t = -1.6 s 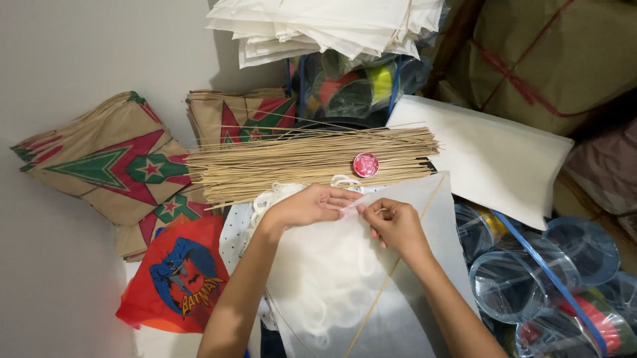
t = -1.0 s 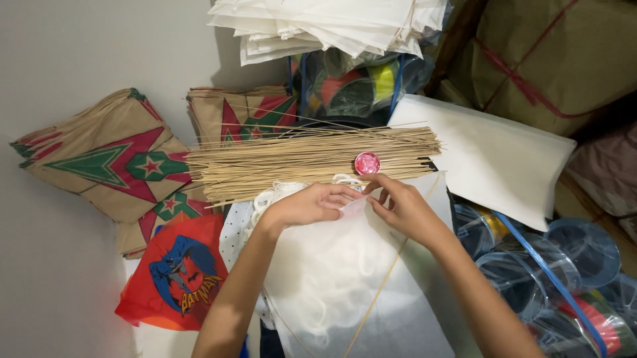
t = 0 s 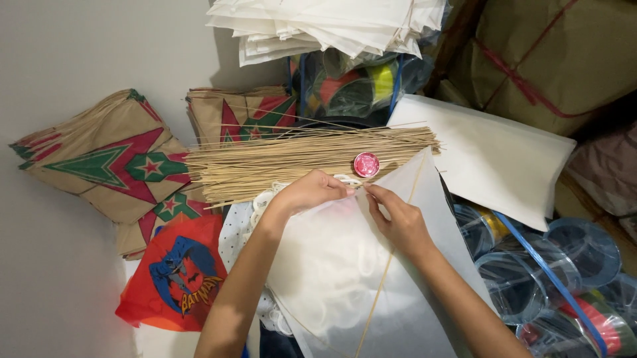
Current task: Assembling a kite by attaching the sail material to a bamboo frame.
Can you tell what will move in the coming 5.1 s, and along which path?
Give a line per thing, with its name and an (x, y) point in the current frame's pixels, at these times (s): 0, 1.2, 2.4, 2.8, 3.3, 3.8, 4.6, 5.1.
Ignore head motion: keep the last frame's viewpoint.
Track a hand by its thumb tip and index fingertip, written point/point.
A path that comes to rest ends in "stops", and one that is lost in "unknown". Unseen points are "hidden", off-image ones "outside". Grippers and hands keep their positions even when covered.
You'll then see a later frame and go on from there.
white kite sail with bamboo frame: (376, 273) (347, 298) (341, 304) (334, 294) (331, 278) (327, 277) (334, 275) (337, 275)
left hand: (349, 192)/(355, 192) (326, 202)/(328, 202) (335, 220)/(330, 205) (332, 214)/(327, 199) (333, 207)/(328, 194) (332, 206)/(326, 192) (336, 206)/(329, 192) (337, 206)/(330, 192)
right hand: (371, 198)/(365, 188) (422, 199)/(439, 184) (424, 213)/(447, 191) (388, 183)/(392, 170) (350, 171)/(357, 154) (351, 167)/(357, 155) (355, 170)/(356, 159) (358, 172)/(371, 156)

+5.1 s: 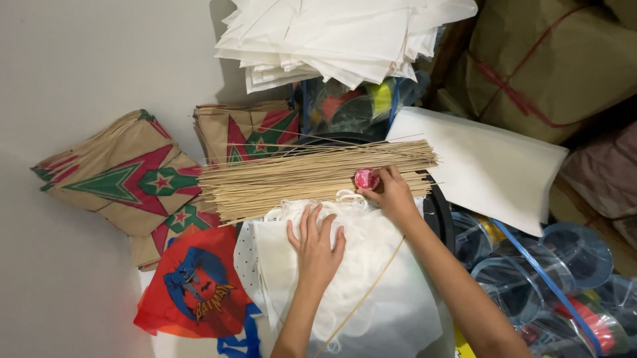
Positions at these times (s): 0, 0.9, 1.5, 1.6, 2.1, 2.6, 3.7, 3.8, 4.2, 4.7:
white kite sail with bamboo frame: (344, 296) (345, 294) (345, 293) (346, 294) (344, 295) (352, 298) (360, 300) stops
left hand: (342, 230)/(336, 218) (342, 230)/(336, 218) (342, 230)/(335, 218) (342, 230)/(335, 218) (339, 229)/(333, 214) (349, 225)/(345, 216) (354, 219)/(369, 213) (353, 221)/(367, 213) stops
right hand: (361, 194)/(372, 178) (361, 192)/(367, 173) (363, 193)/(365, 174) (361, 193)/(361, 172) (362, 195)/(365, 170) (374, 232)/(378, 220) (364, 239)/(369, 223) (365, 238)/(370, 222) (362, 242)/(366, 223) (364, 239)/(370, 220)

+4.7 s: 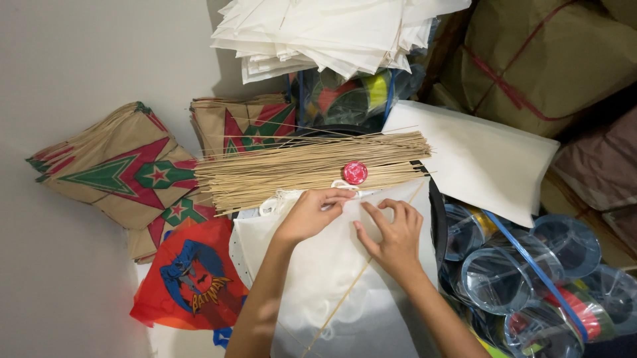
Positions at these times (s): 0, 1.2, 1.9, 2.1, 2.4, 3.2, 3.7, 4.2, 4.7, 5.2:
white kite sail with bamboo frame: (350, 281) (337, 276) (338, 274) (336, 273) (332, 274) (325, 263) (327, 257) stops
small round red glue container: (354, 173) (354, 173) (354, 173) (354, 173) (354, 173) (370, 158) (391, 170) (393, 174) stops
left hand: (341, 207)/(356, 195) (338, 194)/(341, 200) (347, 195)/(353, 193) (338, 204)/(344, 200) (329, 207)/(337, 205) (319, 202)/(325, 198) (319, 198)/(319, 193) stops
right hand: (357, 225)/(363, 206) (409, 186)/(426, 166) (411, 184)/(421, 168) (409, 185)/(419, 169) (415, 178)/(403, 170) (379, 173)/(381, 153) (390, 190)/(398, 173) (391, 189)/(399, 172) (388, 187)/(394, 170) (389, 188)/(393, 171)

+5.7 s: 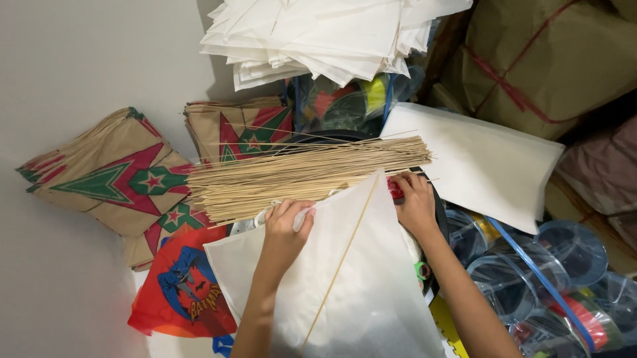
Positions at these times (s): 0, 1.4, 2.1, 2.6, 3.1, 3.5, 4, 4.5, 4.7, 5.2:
left hand: (312, 213)/(314, 207) (330, 191)/(341, 187) (339, 191)/(351, 193) (340, 192)/(353, 192) (337, 193)/(349, 191) (340, 190)/(351, 189) (348, 186)/(351, 190) (351, 186)/(353, 193) (349, 190)/(352, 187) (341, 200)/(345, 199)
right hand: (388, 197)/(391, 182) (382, 208)/(386, 192) (354, 215)/(348, 199) (360, 213)/(356, 196) (358, 217)/(351, 200) (373, 197)/(383, 181) (375, 174)/(389, 148) (382, 171)/(394, 148) (381, 174)/(391, 150) (386, 175)/(394, 153)

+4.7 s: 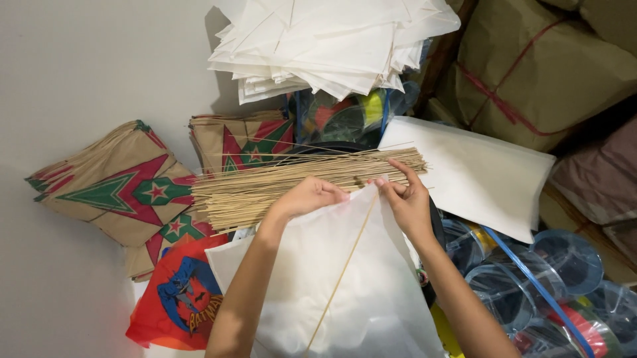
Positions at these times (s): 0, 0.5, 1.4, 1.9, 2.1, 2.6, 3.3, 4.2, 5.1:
left hand: (347, 197)/(350, 195) (340, 207)/(344, 206) (319, 212)/(326, 209) (322, 211)/(328, 209) (322, 210)/(328, 209) (326, 210)/(332, 200) (344, 197)/(357, 190) (345, 203)/(366, 188) (342, 207)/(363, 186)
right hand: (378, 182)/(387, 160) (383, 183)/(390, 163) (381, 205)/(390, 190) (381, 205)/(389, 191) (381, 204)/(385, 192) (380, 203)/(381, 194) (374, 210)/(380, 197) (363, 217)/(362, 199) (361, 220)/(362, 195)

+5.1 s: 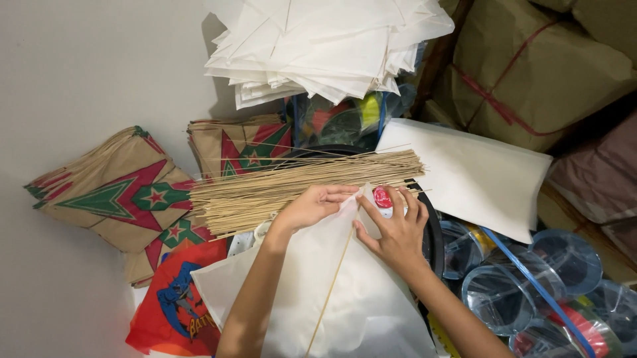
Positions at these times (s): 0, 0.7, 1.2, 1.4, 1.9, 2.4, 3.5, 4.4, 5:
left hand: (339, 210)/(359, 188) (357, 203)/(362, 184) (357, 193)/(361, 189) (355, 194)/(363, 188) (348, 199)/(359, 184) (351, 205)/(359, 189) (356, 197)/(363, 194) (335, 197)/(344, 189) (339, 200)/(351, 189)
right hand: (357, 223)/(358, 198) (366, 194)/(379, 176) (364, 192)/(376, 177) (362, 191)/(375, 177) (365, 188)/(374, 175) (368, 188)/(373, 179) (371, 189)/(375, 171) (387, 200)/(391, 189) (377, 206)/(383, 199)

